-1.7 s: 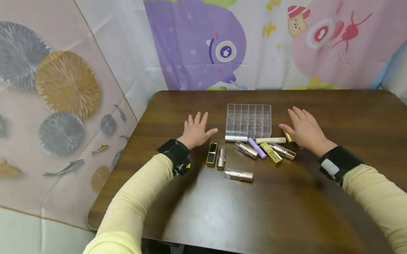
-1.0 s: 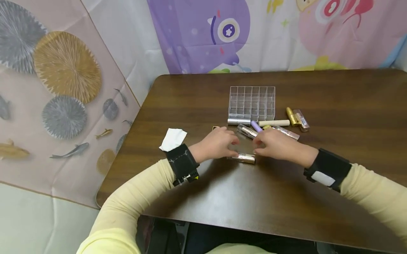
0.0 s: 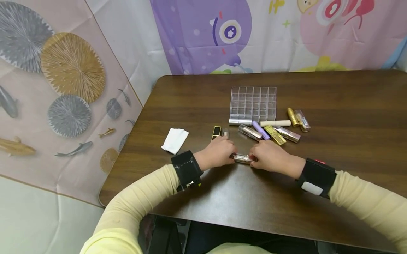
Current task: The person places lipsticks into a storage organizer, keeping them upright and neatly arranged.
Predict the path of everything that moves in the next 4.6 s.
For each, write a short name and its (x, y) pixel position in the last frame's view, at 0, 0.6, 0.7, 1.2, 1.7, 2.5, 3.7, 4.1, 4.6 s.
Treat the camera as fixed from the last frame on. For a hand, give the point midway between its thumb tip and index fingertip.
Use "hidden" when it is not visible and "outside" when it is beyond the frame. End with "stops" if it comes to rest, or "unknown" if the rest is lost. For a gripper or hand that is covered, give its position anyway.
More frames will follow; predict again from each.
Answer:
clear-capped rose gold lipstick: (242, 159) (248, 131) (248, 125) (248, 100) (246, 88) (235, 79) (236, 88) (235, 91) (235, 93)
left hand: (230, 158) (236, 134) (236, 128) (236, 103) (235, 90) (228, 76) (231, 85) (232, 88) (233, 90)
right hand: (249, 160) (255, 134) (255, 128) (254, 103) (252, 95) (262, 95) (265, 100) stops

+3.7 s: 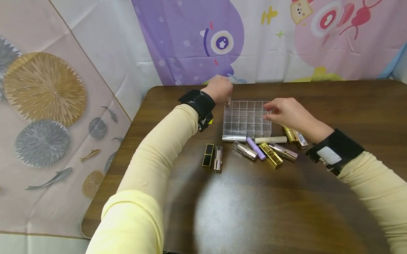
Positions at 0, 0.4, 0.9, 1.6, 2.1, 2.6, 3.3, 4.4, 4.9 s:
clear-capped rose gold lipstick: (245, 151) (245, 151) (245, 151) (245, 151) (240, 150) (238, 151) (243, 133) (248, 100) (235, 93)
left hand: (223, 98) (225, 101) (225, 102) (230, 126) (231, 145) (227, 144) (235, 134) (236, 98) (231, 87)
right hand: (259, 114) (259, 115) (259, 116) (252, 137) (245, 154) (245, 156) (250, 136) (264, 108) (267, 114)

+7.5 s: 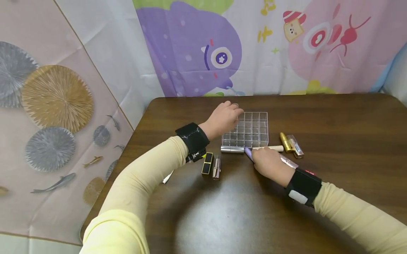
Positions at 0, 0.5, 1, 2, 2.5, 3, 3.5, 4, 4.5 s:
lavender lipstick tube: (249, 154) (251, 152) (250, 138) (240, 96) (242, 99) (242, 108) (241, 116) stops
left hand: (236, 115) (240, 140) (239, 138) (238, 89) (241, 91) (239, 100) (239, 110) (240, 106) (231, 100)
right hand: (253, 158) (252, 154) (252, 138) (273, 121) (273, 123) (275, 125) (276, 128) (272, 134) (262, 167)

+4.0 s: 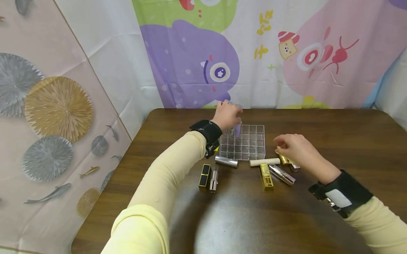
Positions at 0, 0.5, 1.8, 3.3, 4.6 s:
square gold lipstick: (266, 176) (263, 175) (249, 153) (247, 122) (245, 125)
left hand: (238, 118) (229, 112) (244, 149) (246, 116) (247, 115)
right hand: (269, 146) (259, 178) (252, 154) (267, 153) (275, 163)

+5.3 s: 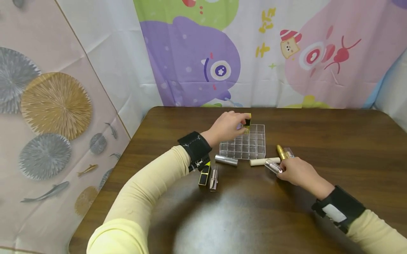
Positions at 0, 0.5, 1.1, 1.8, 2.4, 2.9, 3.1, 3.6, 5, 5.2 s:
clear-capped rose gold lipstick: (274, 167) (264, 147) (260, 122) (256, 119) (255, 123) stops
clear-capped rose gold lipstick: (289, 153) (289, 153) (289, 153) (289, 153) (289, 153) (289, 153) (291, 157) (291, 158) (264, 116) (263, 118)
left hand: (246, 125) (258, 144) (259, 118) (253, 117) (252, 121) (254, 117) (251, 116) (242, 118) (263, 110) (261, 116)
right hand: (274, 173) (261, 153) (269, 150) (270, 152) (273, 154) (288, 149) (289, 160) (291, 166) (277, 146) (280, 146)

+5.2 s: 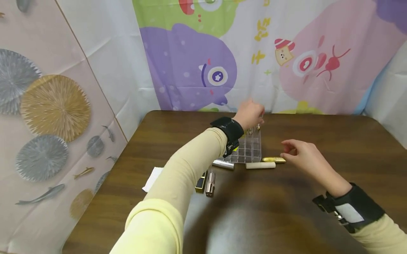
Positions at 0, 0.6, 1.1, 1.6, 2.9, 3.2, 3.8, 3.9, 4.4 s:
round gold lipstick tube: (274, 160) (274, 160) (274, 159) hidden (261, 133) (259, 135) stops
slim cream lipstick tube: (261, 165) (261, 165) (261, 165) (261, 165) (261, 165) (261, 165) (259, 165) (259, 166) (258, 151)
left hand: (257, 120) (256, 126) (258, 132) (250, 145) (258, 130) (255, 135) (249, 139) (246, 143) (244, 151)
right hand: (275, 149) (278, 151) (275, 159) unknown

